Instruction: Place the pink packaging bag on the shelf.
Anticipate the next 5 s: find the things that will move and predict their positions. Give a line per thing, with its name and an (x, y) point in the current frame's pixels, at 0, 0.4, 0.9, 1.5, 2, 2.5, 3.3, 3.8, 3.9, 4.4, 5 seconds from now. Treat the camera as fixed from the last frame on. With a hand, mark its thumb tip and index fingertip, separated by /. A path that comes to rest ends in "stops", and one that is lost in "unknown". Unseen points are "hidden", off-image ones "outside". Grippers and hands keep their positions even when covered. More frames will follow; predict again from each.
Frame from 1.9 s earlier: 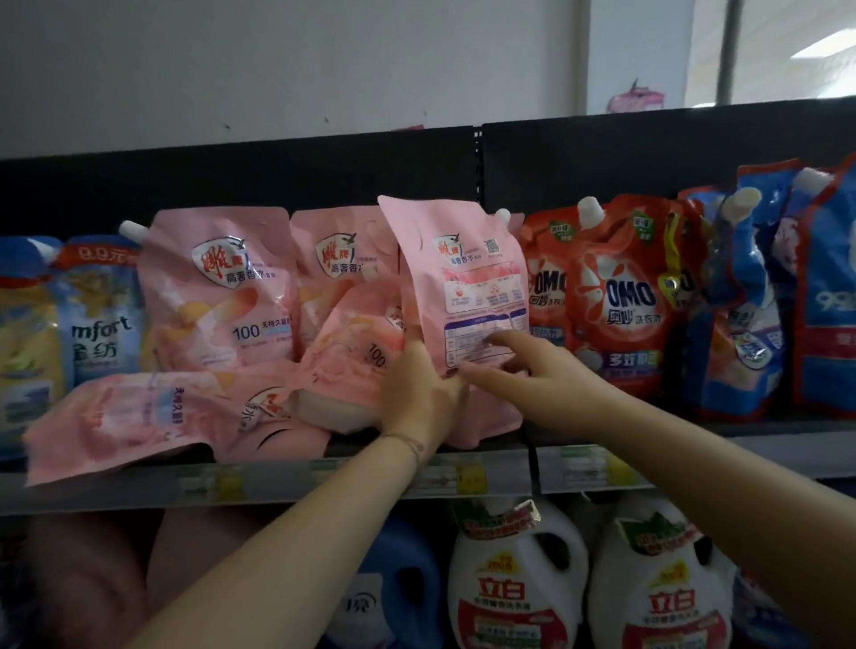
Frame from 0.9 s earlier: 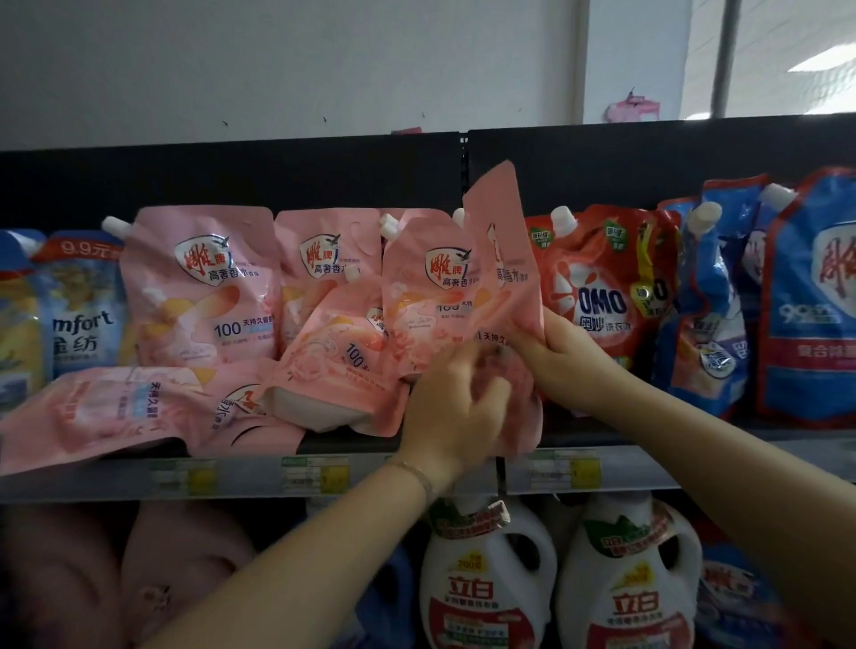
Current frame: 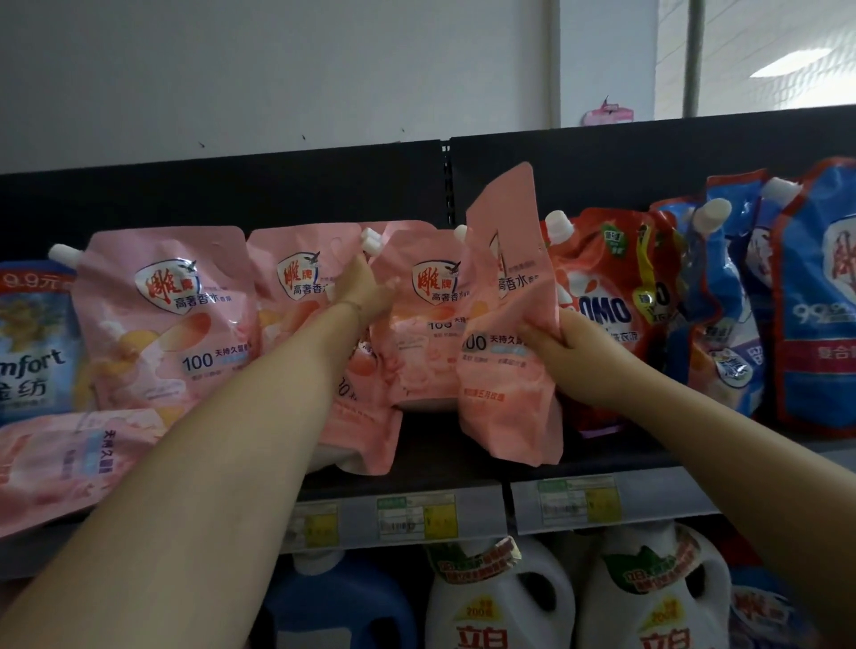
pink detergent pouch: (511, 321) (510, 327) (506, 333) (501, 332) (498, 331) (474, 337) (443, 340) stops
pink detergent pouch: (424, 316) (426, 317) (434, 300) (420, 310) (413, 301) (410, 291) (389, 312) stops
pink detergent pouch: (361, 401) (361, 401) (361, 401) (361, 401) (361, 401) (361, 401) (325, 397) (310, 330) (324, 335) (344, 329) (353, 338)
pink detergent pouch: (74, 462) (74, 462) (74, 462) (74, 462) (74, 462) (74, 462) (74, 462) (74, 462) (74, 462) (74, 462) (122, 469)
left hand: (401, 276)/(378, 265) (415, 266)/(396, 257) (437, 225)/(431, 233) (418, 275)/(382, 252) (446, 402)/(462, 329) (454, 366)/(449, 300) (328, 332)/(317, 304) (293, 247)/(295, 273) (312, 263)/(319, 291) (378, 322)/(373, 340) (172, 405)/(152, 407)
right hand: (515, 321)/(509, 336) (514, 325)/(503, 339) (512, 331)/(496, 341) (509, 334)/(508, 364) (513, 338)/(520, 376) (490, 337)/(481, 360) (418, 393)/(440, 403) (261, 445)/(335, 373) (276, 447)/(346, 380) (374, 405)/(388, 376) (245, 422)/(265, 408)

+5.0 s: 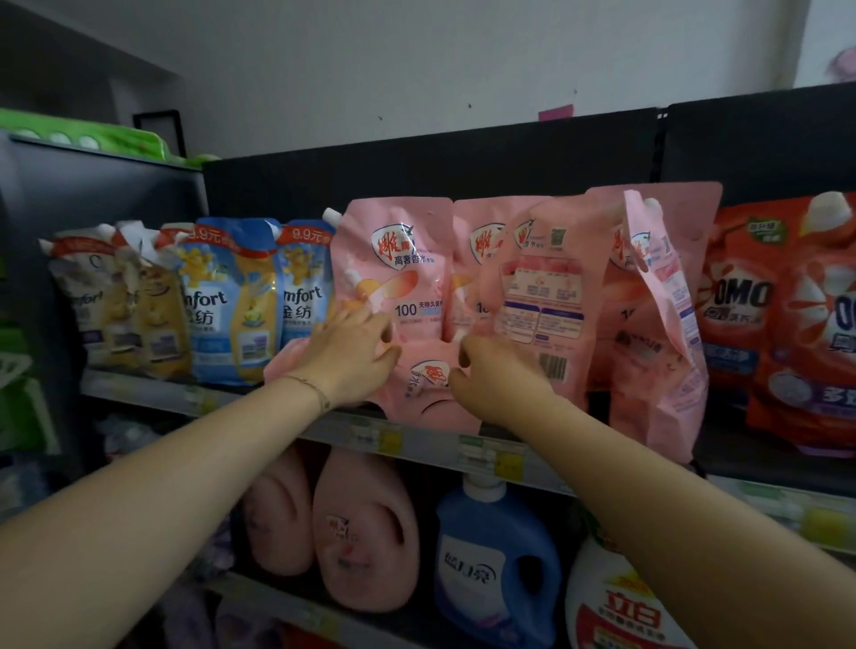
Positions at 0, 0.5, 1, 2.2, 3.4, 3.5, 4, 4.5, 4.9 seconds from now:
pink detergent pouch: (381, 381) (388, 381) (383, 303) (406, 290) hidden hidden hidden hidden hidden
left hand: (404, 342)/(388, 341) (320, 399)/(360, 341) (348, 337)/(339, 301) (406, 339)/(390, 332) outside outside unknown
right hand: (455, 365)/(466, 357) (466, 366)/(475, 334) (438, 203)/(417, 171) (412, 300)/(416, 299) outside outside unknown

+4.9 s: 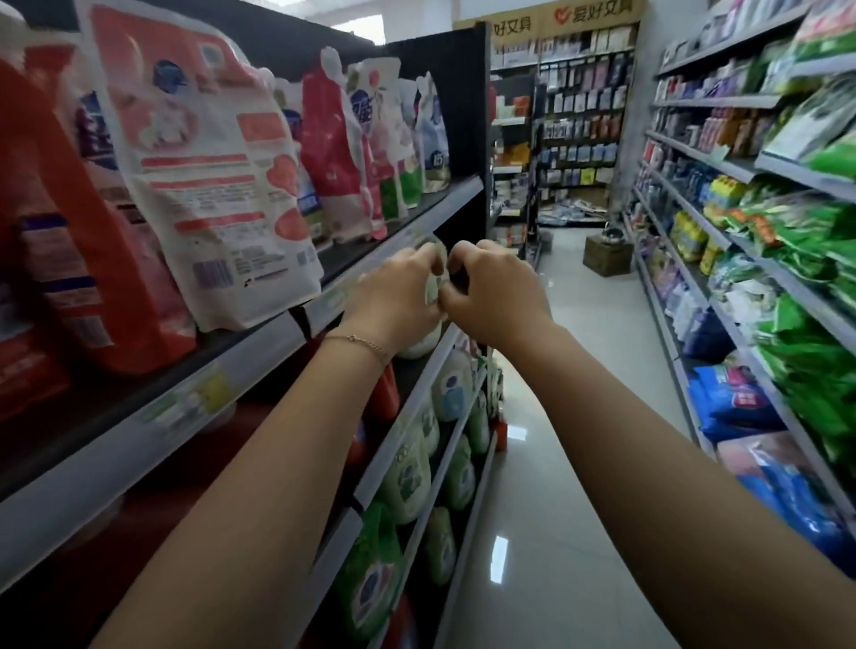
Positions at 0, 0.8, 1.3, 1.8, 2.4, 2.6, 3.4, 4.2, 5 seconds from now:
left hand: (439, 290)/(440, 272) (538, 232)/(532, 218) (526, 205)/(519, 196) (483, 167)/(474, 159) (448, 161)/(440, 153) (448, 172)/(434, 151) (443, 169)/(427, 156) (425, 184)/(414, 174) (351, 138)/(352, 157)
right hand: (443, 276)/(451, 267) (557, 209)/(557, 205) (541, 200)/(541, 195) (485, 169)/(486, 166) (452, 159)/(454, 158) (450, 159)/(449, 153) (448, 162)/(444, 155) (451, 170)/(434, 165) (402, 181)/(399, 187)

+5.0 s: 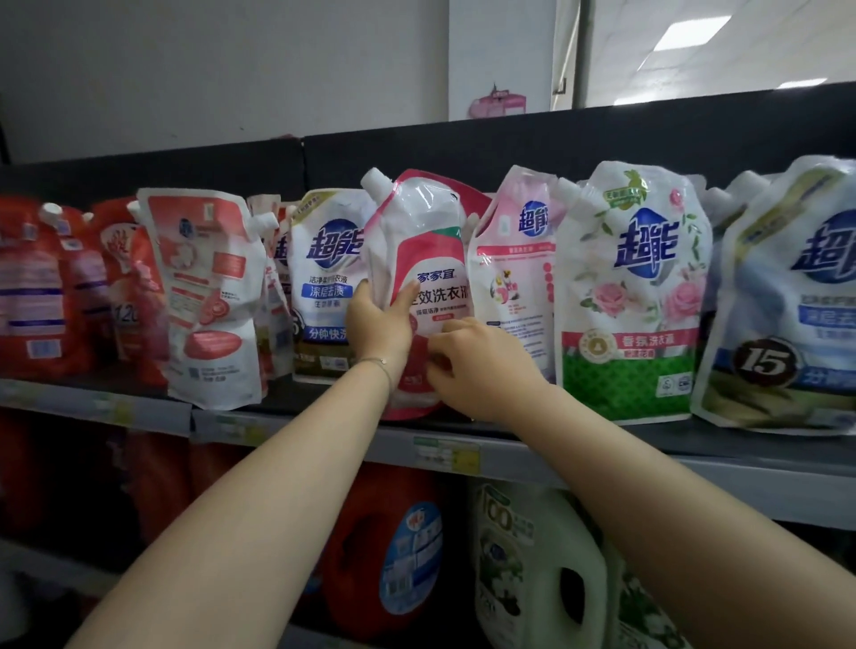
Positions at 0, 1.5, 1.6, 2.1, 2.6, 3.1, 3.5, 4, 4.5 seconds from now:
red-pink and white detergent pouch: (421, 294) (512, 261) (591, 264) outside outside outside outside outside outside
left hand: (416, 277)/(394, 300) (475, 196)/(457, 223) (551, 200)/(530, 220) outside outside outside outside outside outside
right hand: (429, 358)/(440, 366) (548, 358)/(600, 256) (634, 365)/(676, 258) outside outside outside outside outside outside

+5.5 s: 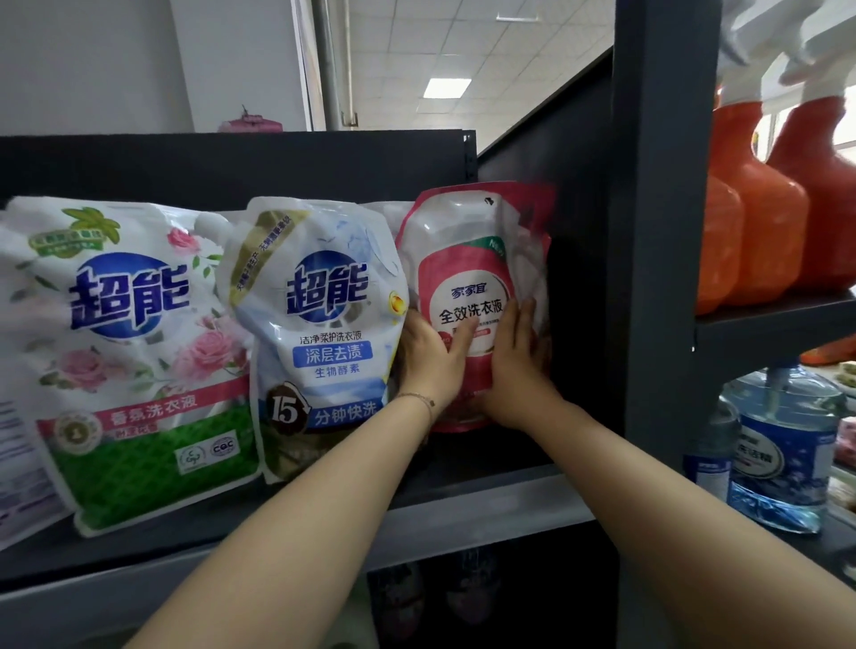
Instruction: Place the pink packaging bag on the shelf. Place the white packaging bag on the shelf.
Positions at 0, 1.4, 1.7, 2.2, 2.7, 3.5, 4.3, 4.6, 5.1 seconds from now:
red-pink and white detergent pouch: (472, 305) (477, 310) (479, 307) (482, 306) (502, 312) stops
white and blue detergent pouch: (321, 335) (321, 335) (321, 335) (321, 335) (321, 335) (336, 334) (327, 330) (347, 327) (334, 327)
left hand: (477, 310)/(417, 309) (442, 328)/(436, 328) (430, 326)/(390, 327) (464, 380)/(430, 353) (312, 398)/(266, 341) (343, 401)/(286, 310) (362, 469)/(279, 322) (356, 447)/(291, 315) (197, 398)/(96, 315)
right hand: (448, 398)/(513, 297) (478, 343)/(497, 275) (495, 358)/(528, 307) (475, 384)/(502, 310) (354, 357)/(382, 332) (360, 335)/(403, 303) (282, 366)/(268, 281) (313, 384)/(327, 300) (287, 387)/(279, 300)

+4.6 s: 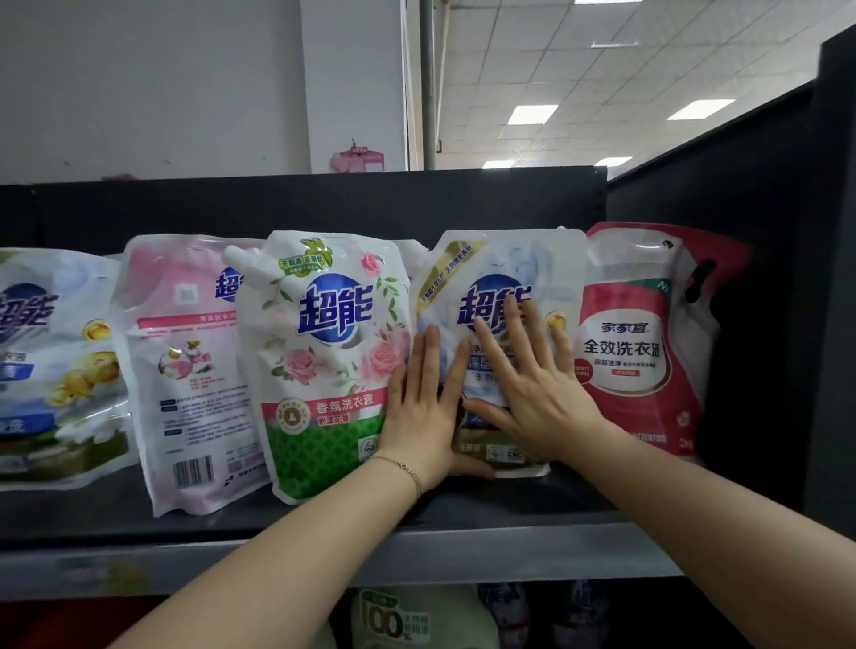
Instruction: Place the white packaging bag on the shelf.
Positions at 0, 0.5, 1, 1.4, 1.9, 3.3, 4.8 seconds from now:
white and green rose-print pouch: (328, 364) (328, 364) (329, 360) (309, 366) (283, 363) (312, 368) (312, 368)
pale pink and white detergent pouch: (187, 375) (187, 375) (207, 368) (89, 378) stops
white and green rose-print pouch: hidden hidden hidden (162, 355) (162, 355) (162, 355) (215, 322)
left hand: (499, 459)/(457, 334) (382, 399)/(320, 324) (209, 381)/(184, 379) (82, 398)/(34, 393) (310, 446)/(223, 356) (283, 449)/(260, 411) (247, 445)/(241, 424)
right hand: (466, 397)/(479, 322) (443, 397)/(443, 320) (319, 431)/(401, 342) (286, 438)/(391, 347) (298, 449)/(363, 388) (236, 420)/(263, 418) (216, 230)/(228, 225)

